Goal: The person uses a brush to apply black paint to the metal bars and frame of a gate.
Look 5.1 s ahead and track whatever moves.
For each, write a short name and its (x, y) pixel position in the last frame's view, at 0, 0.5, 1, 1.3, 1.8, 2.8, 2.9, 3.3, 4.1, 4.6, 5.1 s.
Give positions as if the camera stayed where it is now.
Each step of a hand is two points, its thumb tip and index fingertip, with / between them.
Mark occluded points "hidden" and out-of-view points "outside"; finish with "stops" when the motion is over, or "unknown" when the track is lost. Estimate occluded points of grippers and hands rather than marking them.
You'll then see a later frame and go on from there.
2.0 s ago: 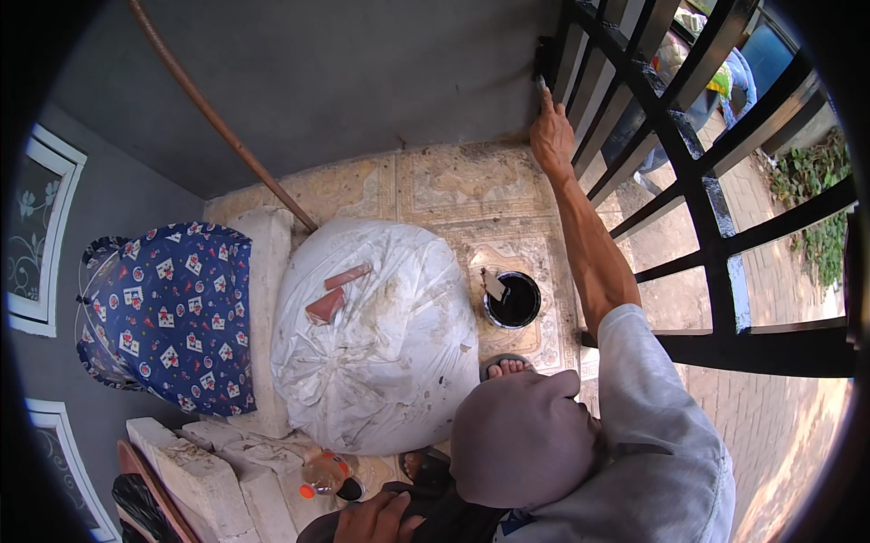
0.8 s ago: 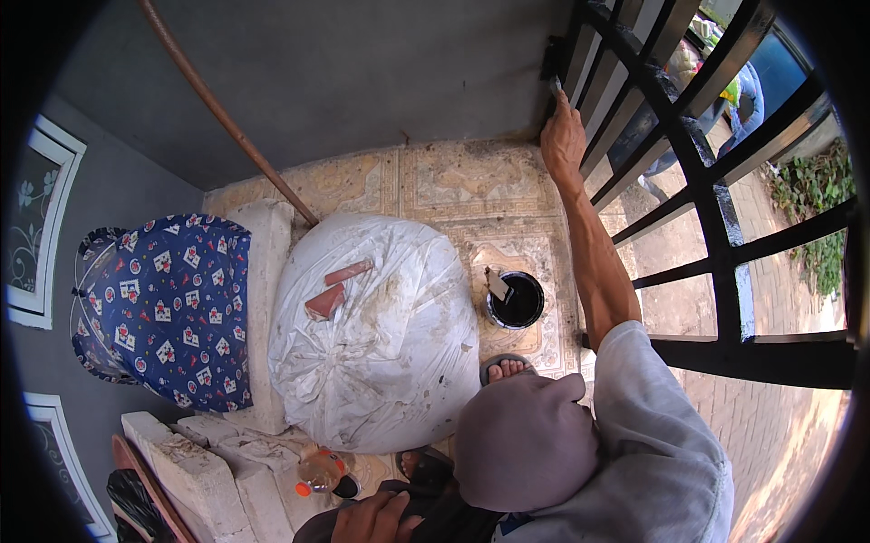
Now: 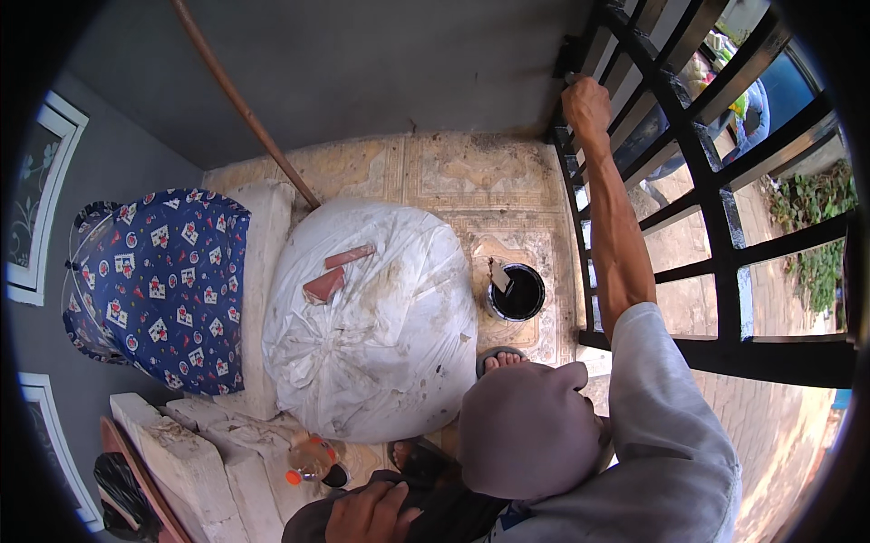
small paintbrush with black bristles: (570, 79) (571, 72) (578, 67) (574, 69) (575, 66) (570, 100) (565, 103) (562, 99) (568, 97) stops
right hand: (573, 86)/(574, 89) (576, 70)/(582, 67) (581, 62)/(585, 65) (579, 60)/(586, 61) (579, 58)/(586, 60) (582, 116)/(575, 113) (574, 118)/(568, 114) (566, 113)/(561, 110) (574, 112)/(569, 109) stops

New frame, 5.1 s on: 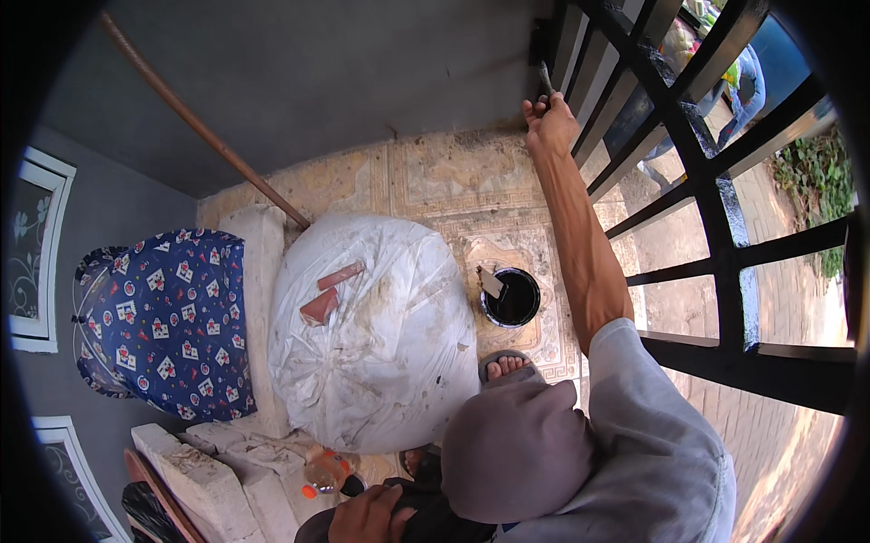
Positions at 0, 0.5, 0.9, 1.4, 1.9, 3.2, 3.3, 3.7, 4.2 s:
small paintbrush with black bristles: (546, 80) (550, 62) (550, 57) (553, 39) (548, 51) (551, 48) (549, 51) (544, 44) (543, 43)
left hand: (409, 513)/(396, 490) (413, 514)/(399, 490) (416, 517)/(398, 489) (407, 511)/(392, 482) (405, 506)/(391, 476) stops
right hand: (555, 94)/(548, 92) (549, 79)/(560, 74) (562, 64)/(575, 67) (557, 48)/(570, 46) (554, 51)/(565, 48) (555, 63)/(558, 48) (553, 67)/(554, 52) (549, 57)/(548, 43) (542, 50)/(547, 36)

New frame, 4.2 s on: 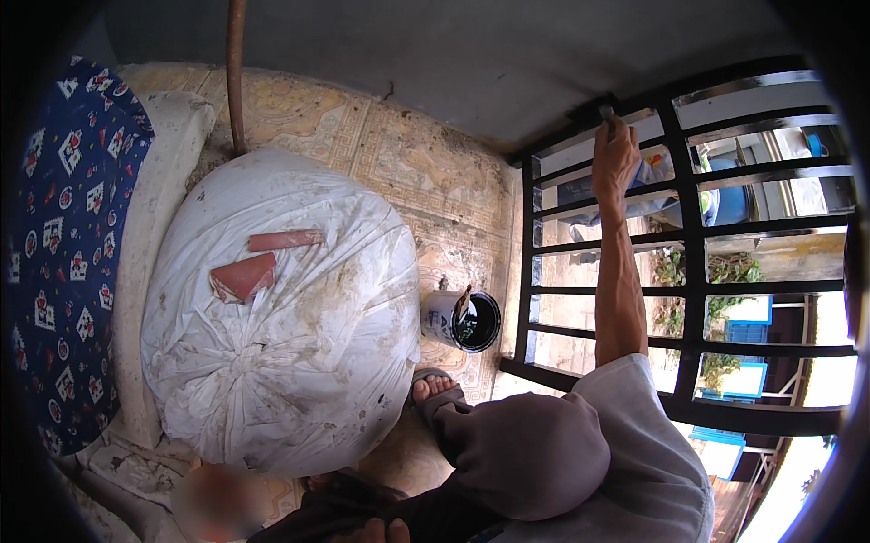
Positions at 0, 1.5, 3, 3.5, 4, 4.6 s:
small paintbrush with black bristles: (608, 117) (610, 117) (579, 133) (585, 135) (662, 154) (636, 127)
left hand: outside/(400, 526) outside/(401, 526) outside/(398, 532) outside/(397, 532) outside outside
right hand: (606, 122)/(613, 114) (608, 123)/(614, 116) (579, 140)/(584, 132) (581, 143)/(588, 134) (636, 171)/(653, 156) (618, 141)/(630, 124)

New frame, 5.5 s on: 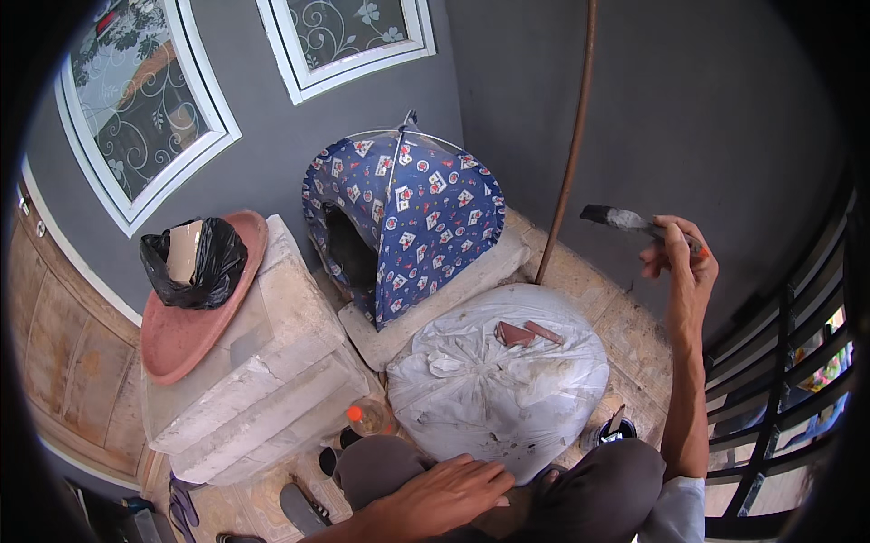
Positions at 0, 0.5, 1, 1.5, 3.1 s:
small paintbrush with black bristles: (639, 224) (609, 159) (572, 213) (627, 158) (590, 483)
left hand: (505, 507)/(502, 487) (526, 497)/(523, 481) (497, 530)/(530, 512) (500, 437)/(499, 435) outside
right hand: (672, 225)/(658, 222) (607, 141)/(615, 157) (573, 190)/(577, 203) (649, 148)/(641, 155) (609, 478)/(596, 480)

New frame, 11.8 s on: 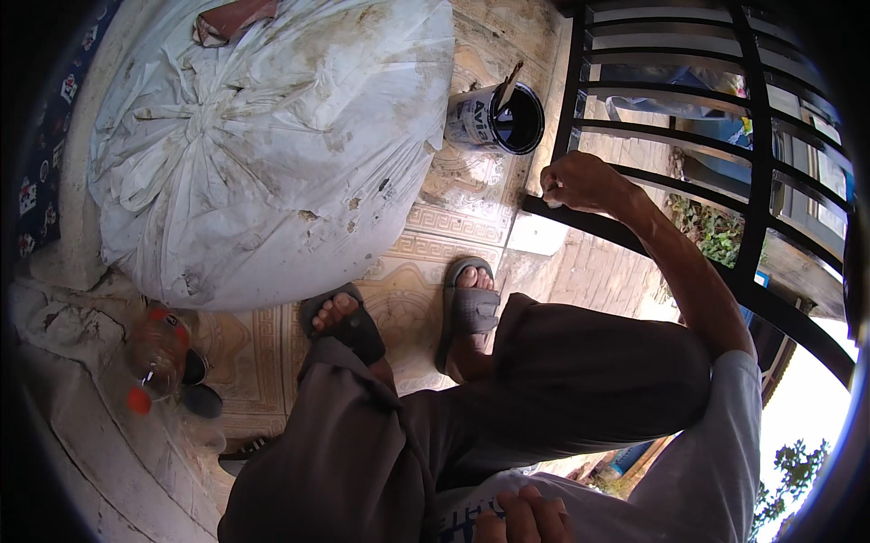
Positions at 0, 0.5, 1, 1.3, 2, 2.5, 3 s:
small paintbrush with black bristles: (552, 200) (555, 135) (559, 111) (555, 117) (547, 98) (558, 89) (568, 80)
right hand: (552, 190)/(553, 184) (554, 126)/(559, 123) (561, 107)/(561, 100) (559, 116)/(562, 116) (544, 93)/(544, 87) (564, 16)/(562, 13) (562, 59)/(558, 55)

